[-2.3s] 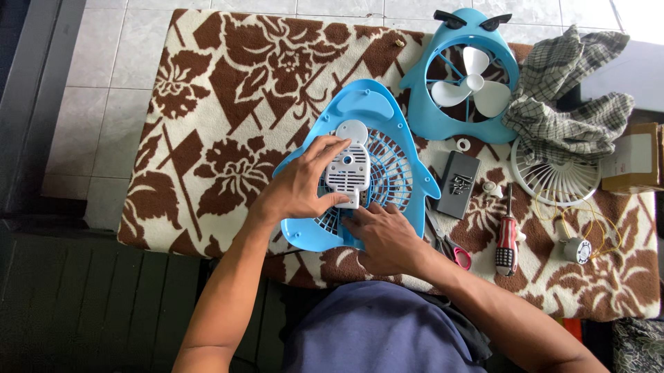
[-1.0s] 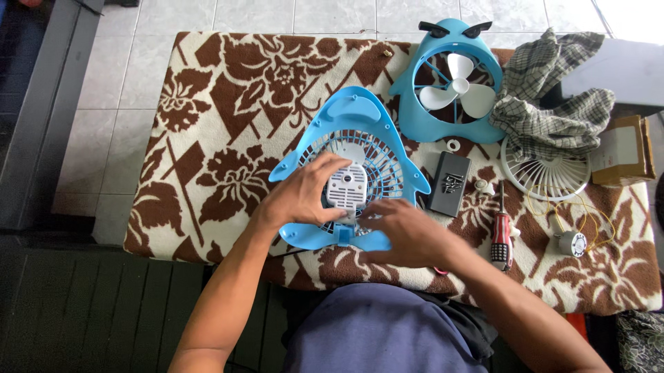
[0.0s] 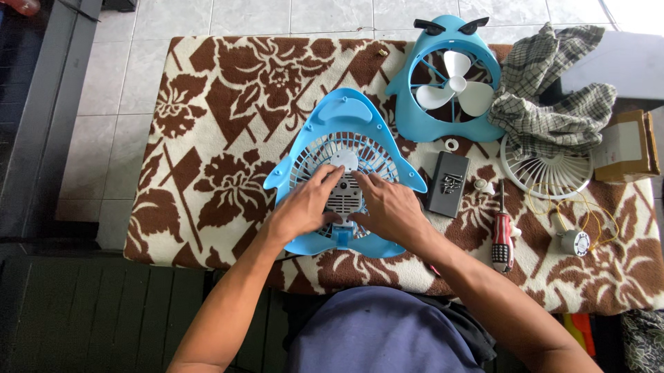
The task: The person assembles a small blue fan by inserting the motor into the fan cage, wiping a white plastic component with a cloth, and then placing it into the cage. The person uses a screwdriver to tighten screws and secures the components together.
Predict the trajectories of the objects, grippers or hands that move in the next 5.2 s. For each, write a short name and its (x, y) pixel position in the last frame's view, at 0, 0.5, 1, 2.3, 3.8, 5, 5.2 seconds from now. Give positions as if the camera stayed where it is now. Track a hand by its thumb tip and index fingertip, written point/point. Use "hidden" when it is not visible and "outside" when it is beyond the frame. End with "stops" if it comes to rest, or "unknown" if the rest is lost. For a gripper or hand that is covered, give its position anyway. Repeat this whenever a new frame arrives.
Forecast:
left hand: (341, 221)/(340, 167) (319, 211)/(339, 168) (344, 222)/(337, 168) (334, 209)/(344, 166) (335, 212)/(340, 166) stops
right hand: (350, 220)/(358, 172) (340, 223)/(362, 177) (468, 188)/(467, 177) (350, 221)/(342, 216) (442, 189)/(442, 177) (359, 224)/(354, 214) (350, 223)/(347, 213)

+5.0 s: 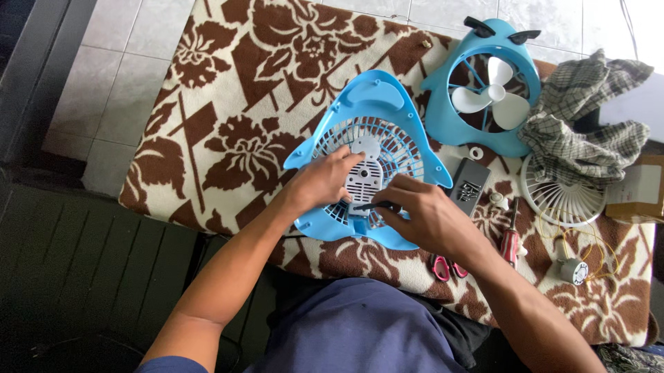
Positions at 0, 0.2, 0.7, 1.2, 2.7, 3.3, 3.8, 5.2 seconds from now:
left hand: (352, 201)/(362, 154) (350, 199)/(359, 154) (352, 197)/(361, 151) (352, 198)/(360, 150) (350, 196)/(360, 150) (351, 195)/(361, 149) (342, 172)/(364, 149) (347, 189)/(359, 156)
right hand: (379, 212)/(375, 202) (369, 210)/(367, 201) (362, 207)/(366, 202) (369, 207)/(373, 202) (372, 198)/(374, 193) (362, 198)/(368, 203) (359, 201)/(355, 193) (364, 223)/(347, 188)

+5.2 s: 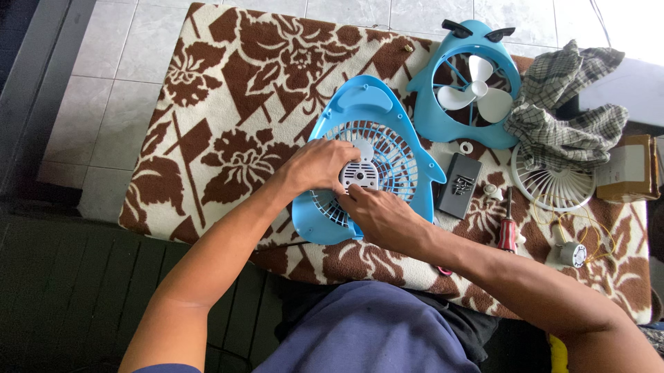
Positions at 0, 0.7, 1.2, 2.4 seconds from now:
right hand: (360, 225)/(341, 193) (353, 207)/(346, 192) (358, 206)/(352, 197) (357, 215)/(356, 210)

